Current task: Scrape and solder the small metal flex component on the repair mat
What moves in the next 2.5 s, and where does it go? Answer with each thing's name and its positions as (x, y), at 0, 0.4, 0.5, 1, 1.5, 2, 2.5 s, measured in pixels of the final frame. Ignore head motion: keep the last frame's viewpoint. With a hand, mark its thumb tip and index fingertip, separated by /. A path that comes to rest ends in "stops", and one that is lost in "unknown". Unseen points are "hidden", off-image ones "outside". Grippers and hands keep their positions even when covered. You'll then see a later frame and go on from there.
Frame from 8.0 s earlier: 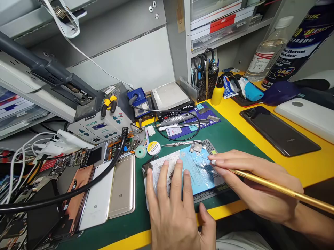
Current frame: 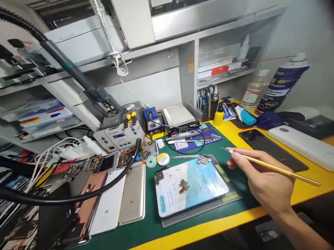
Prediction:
gold-handled scalpel: (271, 167) (282, 170) (286, 170) stops
grey pen-shaped rotary tool: (185, 135) (185, 135) (185, 135) (191, 133) (191, 135) (190, 120) (191, 129)
left hand: (115, 178)/(115, 178) (157, 167)/(155, 170) (169, 154)/(168, 150) (185, 141)/(183, 134) (183, 143)/(180, 138) (182, 130)/(177, 127) (181, 135)/(177, 132)
right hand: (231, 152)/(231, 150) (240, 157)/(237, 153) (242, 157)/(239, 153) (241, 159)/(240, 156) (243, 157)/(240, 155) stops

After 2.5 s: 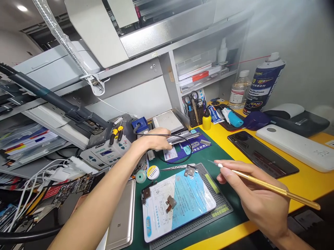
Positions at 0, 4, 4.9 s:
gold-handled scalpel: (265, 184) (233, 176) (245, 180)
grey pen-shaped rotary tool: (178, 138) (170, 147) (170, 147)
left hand: (170, 145)/(166, 142) (153, 184)/(154, 192) (160, 204)/(164, 202)
right hand: (224, 169)/(220, 166) (211, 168)/(211, 165) (210, 168)/(209, 165)

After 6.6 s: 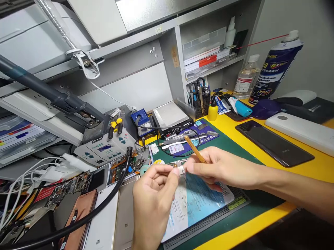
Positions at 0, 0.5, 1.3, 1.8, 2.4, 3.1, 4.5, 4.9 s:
gold-handled scalpel: (197, 153) (201, 156) (199, 156) (200, 158) (217, 142) (248, 189) outside outside
small metal flex component: (179, 169) (181, 173) (182, 176) (183, 175) (187, 200) (185, 202) (186, 203) (189, 204)
left hand: (178, 167)/(175, 174) (183, 173)/(179, 180) (180, 171)/(175, 183) (190, 174)/(183, 187) (188, 199)/(189, 219) (182, 211)/(179, 213) (186, 227)/(185, 215) (194, 231)/(194, 211)
right hand: (183, 172)/(203, 178) (186, 185)/(201, 184) (187, 179)/(198, 186) (189, 183)/(202, 185) (207, 134)/(204, 160) (228, 193)/(218, 197) (229, 228)/(205, 222) (233, 235)/(206, 222)

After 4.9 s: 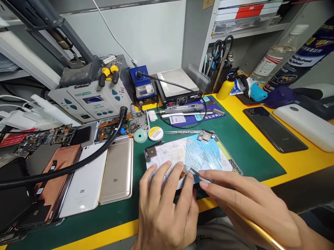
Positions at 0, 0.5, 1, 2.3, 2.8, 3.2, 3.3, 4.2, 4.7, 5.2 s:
gold-handled scalpel: (250, 224) (236, 212) (232, 207) hidden (213, 195) (213, 194) (215, 196) (230, 212) hidden hidden
left hand: (187, 192)/(192, 176) (184, 187)/(188, 173) (179, 176)/(179, 164) (177, 174)/(179, 163) (178, 174)/(180, 164) (179, 175)/(180, 164) (178, 175)/(180, 164) (180, 178)/(181, 167) stops
right hand: (226, 199)/(204, 186) (221, 195)/(201, 187) (219, 192)/(201, 186) unknown

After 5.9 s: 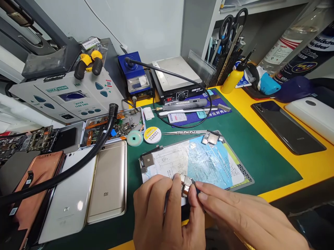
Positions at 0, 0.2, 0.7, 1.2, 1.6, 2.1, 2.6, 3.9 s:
gold-handled scalpel: (243, 240) (243, 241) (251, 234) (258, 228) (257, 240) (255, 235) (256, 236) (262, 234)
right hand: (228, 217)/(202, 198) (230, 221)/(203, 200) (234, 211)/(206, 198) (234, 205)/(215, 202) (239, 216)/(210, 208) (230, 206)/(210, 206) (231, 205)/(209, 208) (227, 202)/(207, 205)

